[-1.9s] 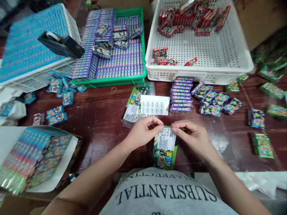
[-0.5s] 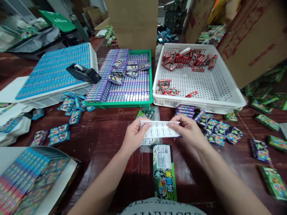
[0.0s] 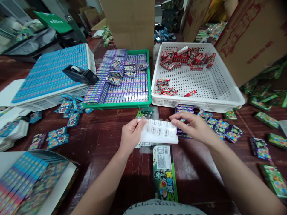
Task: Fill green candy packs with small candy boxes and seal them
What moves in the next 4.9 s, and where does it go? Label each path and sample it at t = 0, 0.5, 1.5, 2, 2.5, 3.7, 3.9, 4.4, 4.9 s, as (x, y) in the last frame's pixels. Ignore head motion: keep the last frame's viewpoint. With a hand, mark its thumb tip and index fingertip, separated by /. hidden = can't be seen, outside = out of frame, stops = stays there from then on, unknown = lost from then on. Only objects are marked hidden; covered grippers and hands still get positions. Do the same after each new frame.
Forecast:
green candy pack: (164, 173) (164, 173) (164, 173) (169, 180) (172, 186) (180, 172) (189, 202) (188, 204) (192, 202)
white sticker sheet: (158, 132) (158, 128) (150, 119) (152, 123) stops
small blue candy box: hidden hidden hidden hidden hidden (205, 156) (189, 149) (190, 158) (199, 172)
left hand: (145, 121)/(145, 127) (144, 122)/(145, 123) (156, 136)/(150, 123) (164, 158)/(166, 152) (169, 167)/(170, 161) (164, 190)/(160, 163) (176, 194)/(172, 173) (180, 192)/(181, 165) (182, 194)/(178, 167)
right hand: (173, 122)/(171, 121) (168, 122)/(171, 123) (173, 136)/(170, 120) (177, 151)/(173, 131) (183, 165)/(176, 138) (207, 180)/(233, 163) (205, 185)/(228, 159) (197, 169)/(214, 143) (208, 175)/(206, 142)

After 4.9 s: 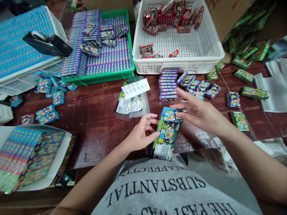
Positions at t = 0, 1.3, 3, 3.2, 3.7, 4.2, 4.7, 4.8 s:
green candy pack: (166, 137) (161, 139) (132, 144) (69, 136) (49, 150) (50, 156) (61, 162) (61, 162)
green candy pack: (126, 102) (126, 102) (126, 102) (126, 102) (128, 111) (122, 101) (129, 129) (128, 126)
small blue candy box: (171, 115) (163, 119) hidden hidden hidden hidden hidden hidden
left hand: (159, 134)/(156, 117) (155, 122)/(154, 114) (101, 154)/(127, 134) (62, 155)/(39, 141) (46, 154)/(11, 151) (42, 149)/(23, 144) (121, 131)/(127, 122) (121, 130)/(127, 121)
right hand: (178, 115)/(177, 89) (175, 126)/(188, 103) unknown

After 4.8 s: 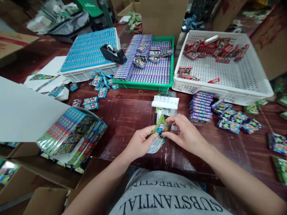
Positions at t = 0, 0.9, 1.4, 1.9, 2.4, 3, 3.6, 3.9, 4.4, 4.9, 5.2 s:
green candy pack: (158, 133) (161, 135) (161, 133) (160, 141) (162, 127) (153, 123) (164, 131) (164, 131) (174, 130) (175, 132) (170, 141)
small blue candy box: hidden hidden hidden hidden hidden hidden hidden (166, 120) (194, 141) (195, 142) (218, 140)
small purple candy box: hidden hidden hidden hidden hidden hidden (195, 119) (206, 135) (210, 148) (205, 148) (225, 153)
left hand: (160, 136)/(164, 129) (159, 128)/(158, 125) (163, 129)/(160, 124) (151, 130)/(153, 129) (157, 119)/(157, 119) (152, 116)/(155, 116) (114, 91)/(104, 87) (163, 119)/(166, 115) (192, 148)/(200, 135) (180, 136)/(191, 144) (176, 152)/(180, 136)
right hand: (165, 131)/(165, 121) (164, 127)/(165, 130) (162, 128)/(165, 128) (162, 132)/(162, 131) (163, 127)/(169, 118) (155, 115)/(155, 108) (199, 124)/(197, 121) (206, 135)/(206, 122) (210, 161)/(210, 139) (196, 153)/(204, 130) (221, 161)/(230, 143)

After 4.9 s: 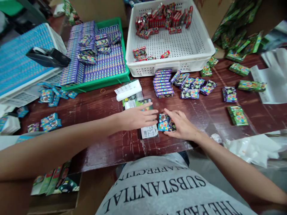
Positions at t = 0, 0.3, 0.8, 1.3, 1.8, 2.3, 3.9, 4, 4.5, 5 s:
green candy pack: (148, 120) (147, 129) (147, 131) (144, 130) (145, 130) (148, 132) (167, 130) stops
small blue candy box: (163, 122) (182, 113) (183, 112) (173, 123) (168, 121) (169, 132) hidden hidden hidden hidden
small purple candy box: (172, 124) (189, 123) (187, 126) (180, 124) (181, 123) (182, 122) hidden hidden hidden hidden
small red candy box: hidden hidden hidden hidden hidden hidden hidden (160, 54) (195, 104) (193, 117)
small green candy box: (239, 69) (239, 69) (239, 69) (239, 69) (239, 69) (239, 69) (235, 66) (234, 64) (215, 115) (206, 119)
left hand: (146, 123)/(159, 126) (149, 139)/(149, 122) (153, 139)/(149, 122) (148, 139)/(149, 121) (148, 139)/(149, 119) (151, 141)/(154, 121) (170, 52)/(167, 40) (168, 50)/(166, 45) (196, 122)/(208, 107) (191, 123)/(202, 110)
right hand: (166, 132)/(166, 109) (187, 131)/(191, 112) (189, 119)/(208, 107) (169, 126)/(170, 111) (164, 132)/(166, 122) (176, 138)/(168, 131) (238, 65)/(235, 57) (233, 65)/(233, 56) (208, 121)/(214, 102) (201, 128)/(204, 108)

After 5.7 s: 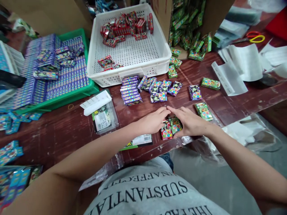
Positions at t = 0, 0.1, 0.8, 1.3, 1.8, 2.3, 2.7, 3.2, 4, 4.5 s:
white sticker sheet: (96, 102) (96, 102) (96, 102) (96, 102) (96, 102) (96, 102) (96, 102) (96, 102) (94, 107) (99, 109)
green candy pack: (136, 142) (136, 142) (133, 144) (132, 144) (129, 143) (124, 136) (114, 150) (108, 146) stops
small red candy box: (166, 131) (166, 131) (156, 137) (152, 141) hidden hidden hidden hidden hidden hidden
small green candy box: (176, 125) (175, 125) (161, 137) (152, 142) (143, 141) (107, 123) hidden hidden hidden hidden
left hand: (163, 124)/(172, 114) (164, 123)/(171, 110) (138, 156)/(141, 132) (138, 156)/(139, 133) (134, 154)/(138, 133) (132, 143)/(117, 122) (109, 141)/(108, 130) (98, 130)/(102, 127) (99, 132)/(99, 131) (91, 117)/(96, 114)
right hand: (174, 137)/(168, 106) (173, 140)/(170, 106) (164, 147)/(152, 129) (156, 150)/(146, 131) (158, 147)/(148, 130) (135, 133)/(135, 117) (123, 133)/(125, 121) (115, 128)/(110, 123) (92, 105)/(89, 103) (91, 104)/(96, 106)

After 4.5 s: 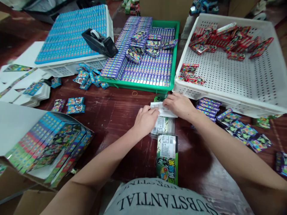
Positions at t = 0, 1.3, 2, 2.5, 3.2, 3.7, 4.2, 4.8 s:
green candy pack: (167, 158) (176, 167) (170, 144) (183, 179) (173, 178) (173, 182) (175, 183) (170, 192)
left hand: (159, 116)/(161, 115) (180, 150)/(179, 147) (162, 133)/(156, 121) (187, 178)/(190, 157) (175, 163)/(173, 163) (179, 166)/(176, 164) (182, 173)/(180, 164) (163, 190)/(164, 174)
right hand: (165, 104)/(165, 107) (184, 150)/(179, 127) (216, 174)/(253, 161) (209, 179)/(221, 156) (190, 171)/(208, 154) (194, 173)/(205, 149) (206, 177)/(206, 154) (178, 179)/(175, 169)

